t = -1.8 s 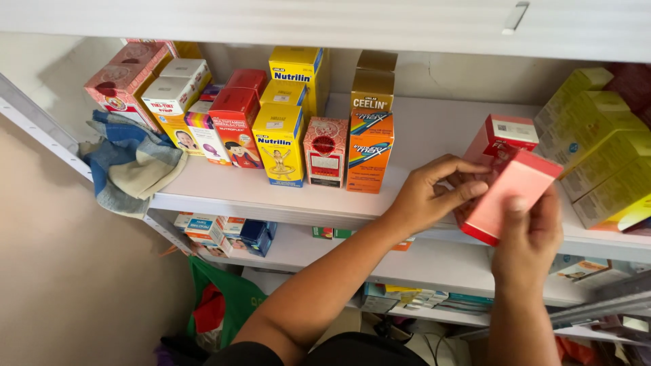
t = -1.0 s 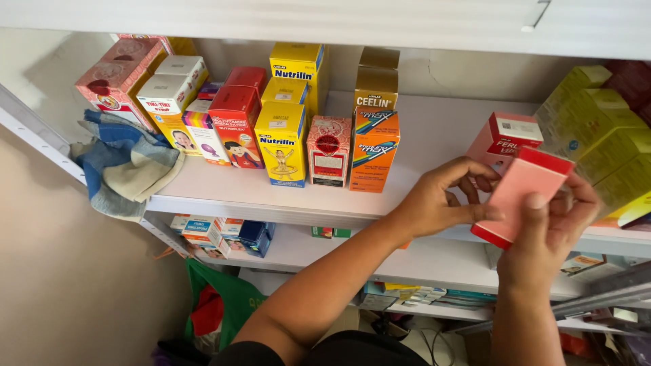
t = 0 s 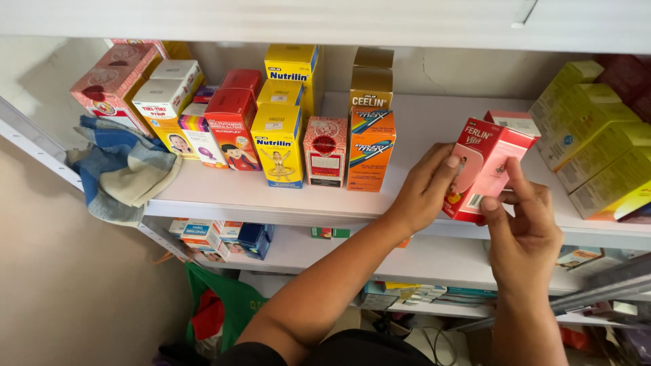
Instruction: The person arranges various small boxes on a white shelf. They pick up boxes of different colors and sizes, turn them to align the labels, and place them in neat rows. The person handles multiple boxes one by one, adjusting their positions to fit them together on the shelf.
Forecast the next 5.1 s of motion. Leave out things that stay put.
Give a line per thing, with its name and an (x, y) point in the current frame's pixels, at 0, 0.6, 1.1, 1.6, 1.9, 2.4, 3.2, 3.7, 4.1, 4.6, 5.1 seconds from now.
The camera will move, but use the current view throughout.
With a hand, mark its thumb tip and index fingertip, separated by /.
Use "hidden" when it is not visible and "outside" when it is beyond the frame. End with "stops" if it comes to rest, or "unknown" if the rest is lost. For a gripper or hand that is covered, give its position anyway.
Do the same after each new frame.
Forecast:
pink and red Ferlin Vita box: (486, 173) (479, 169) (479, 190) (445, 174) (427, 166) (421, 160) (428, 165) stops
pink and red Ferlin Vita box: (515, 125) (515, 125) (515, 125) (515, 125) (515, 125) (515, 125) (515, 125) (569, 162) (530, 147) (439, 117) (434, 117)
left hand: (455, 158)/(468, 151) (482, 196)/(459, 138) (468, 217)/(449, 167) (442, 224)/(414, 170) (430, 229)/(413, 180) (423, 228)/(408, 182) (510, 226)/(505, 167) (518, 214)/(509, 157) (516, 215)/(534, 164) (444, 170)/(423, 117) (413, 159)/(397, 110)
right hand: (484, 201)/(510, 163) (460, 217)/(521, 166) (458, 211)/(509, 177) (441, 205)/(459, 157) (429, 196)/(446, 153) (423, 193)/(448, 144) (520, 173)/(571, 132) (500, 178)/(516, 141) (491, 177)/(511, 139) (429, 152)/(436, 119) (455, 131)/(426, 119)

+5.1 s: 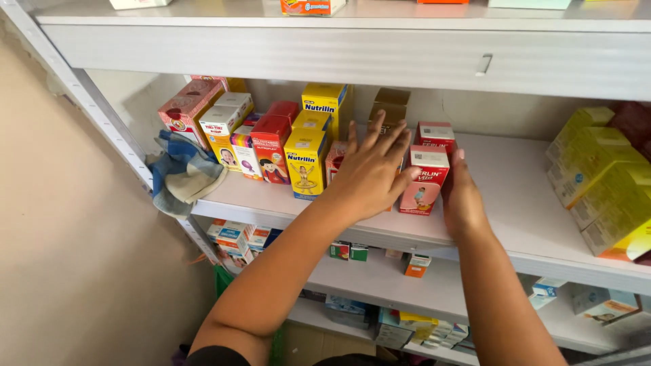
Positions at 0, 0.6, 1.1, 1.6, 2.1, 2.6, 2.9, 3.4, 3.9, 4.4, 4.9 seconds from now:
pink and red Ferlin Vita box: (435, 137) (427, 137) (425, 141) (424, 141) (425, 143) (419, 137) stops
left hand: (416, 171)/(406, 132) (418, 188)/(414, 148) (415, 187)/(412, 152) (416, 187)/(411, 153) (417, 187)/(411, 151) (426, 197)/(426, 142) (474, 244)/(497, 192) (544, 283)/(562, 225) (588, 232)/(594, 175) (591, 163)/(571, 128) outside
right hand: (459, 153)/(437, 144) (465, 133)/(433, 128) (447, 138)/(422, 139) (448, 141)/(425, 141) (447, 144)/(427, 143) (461, 150)/(448, 139) (507, 198)/(504, 182) (623, 270)/(645, 265) (619, 235)/(641, 222) (640, 235)/outside outside

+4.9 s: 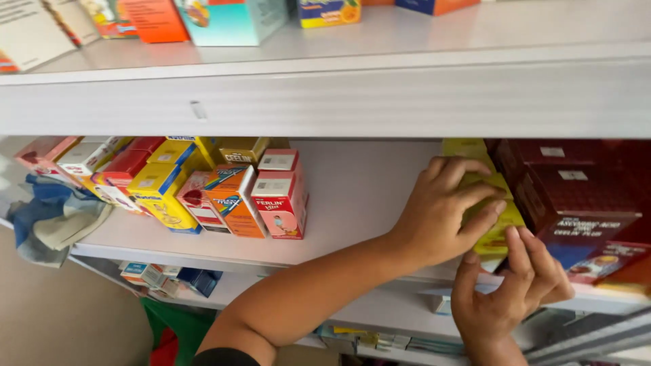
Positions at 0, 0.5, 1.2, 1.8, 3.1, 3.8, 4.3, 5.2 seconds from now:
small yellow-green box: (496, 232) (497, 242) (370, 217) (329, 206) (323, 212) (311, 215) (310, 191) (310, 191)
small yellow-green box: (492, 187) (492, 187) (492, 187) (492, 187) (492, 187) (492, 187) (492, 187) (486, 210)
left hand: (496, 210)/(496, 196) (493, 271)/(499, 212) (345, 246)/(351, 197) (302, 216)/(306, 175) (296, 220)/(292, 184) (304, 227)/(307, 185) (361, 234)/(373, 186) (473, 216)/(479, 184)
right hand: (480, 250)/(513, 229) (482, 263)/(523, 261) (343, 256)/(370, 213) (307, 235)/(328, 207) (312, 237)/(329, 211) (304, 241)/(328, 200) (370, 235)/(386, 209) (455, 263)/(497, 232)

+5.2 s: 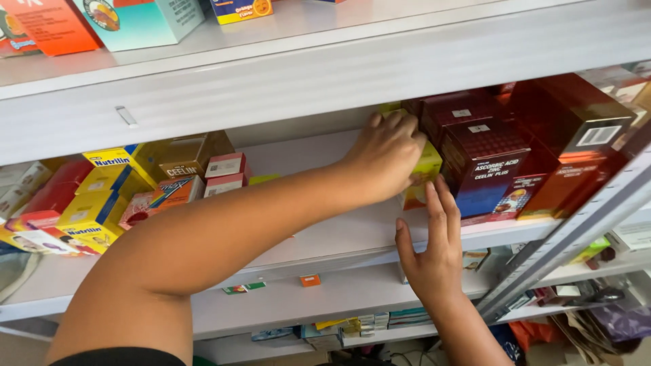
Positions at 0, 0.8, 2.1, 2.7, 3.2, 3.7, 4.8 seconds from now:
small yellow-green box: (263, 181) (263, 181) (262, 199) (282, 193) (280, 194) (292, 188) (274, 195)
small yellow-green box: (423, 175) (401, 182) (289, 160) (280, 160) (272, 164) (281, 160) (269, 154)
left hand: (412, 179)/(411, 150) (379, 190)/(395, 154) (261, 227)/(253, 191) (286, 232)/(249, 174) (288, 235)/(247, 176) (274, 213)/(246, 177) (383, 198)/(375, 143)
right hand: (404, 220)/(430, 183) (393, 212)/(423, 175) (284, 190)/(277, 162) (288, 180)/(267, 170) (282, 179)/(271, 163) (284, 154)/(275, 151) (401, 182)/(412, 149)

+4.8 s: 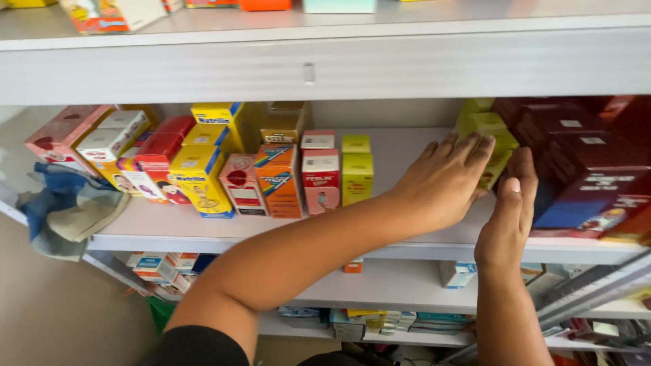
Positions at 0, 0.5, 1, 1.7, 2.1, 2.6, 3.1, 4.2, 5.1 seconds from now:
small yellow-green box: (497, 155) (497, 147) (495, 153) (446, 163) (445, 161) (441, 160) (406, 125) (363, 126) (360, 123)
left hand: (486, 195)/(488, 141) (500, 165)/(490, 116) (488, 160)/(483, 120) (433, 173)/(427, 134) (427, 182)/(418, 143) (415, 191)/(409, 148) (368, 171)/(361, 139) (368, 164)/(349, 136) (369, 163)/(351, 135)
right hand: (514, 182)/(523, 151) (515, 183)/(530, 154) (498, 184)/(526, 153) (438, 188)/(455, 161) (431, 187)/(449, 161) (426, 189)/(438, 162) (389, 153)/(403, 129) (371, 158)/(363, 136) (383, 140)/(373, 128)

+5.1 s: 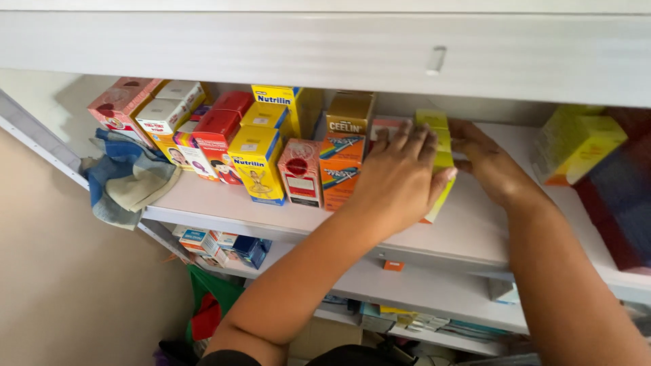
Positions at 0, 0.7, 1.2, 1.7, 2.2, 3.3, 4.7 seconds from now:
small yellow-green box: (432, 120) (458, 120) stops
small yellow-green box: (588, 149) (579, 146) (577, 139) (554, 152) (530, 162) (486, 115) (452, 92)
left hand: (453, 174)/(429, 137) (574, 166)/(566, 107) (571, 158)/(556, 128) (536, 153)/(545, 126) (522, 170)/(527, 148) (490, 161)/(461, 118) (491, 161)/(464, 115)
right hand: (459, 143)/(445, 126) (562, 189)/(599, 157) (562, 189)/(608, 153) (555, 189)/(613, 150) (526, 187)/(543, 158) (482, 132)/(494, 107) (459, 126)/(462, 100)

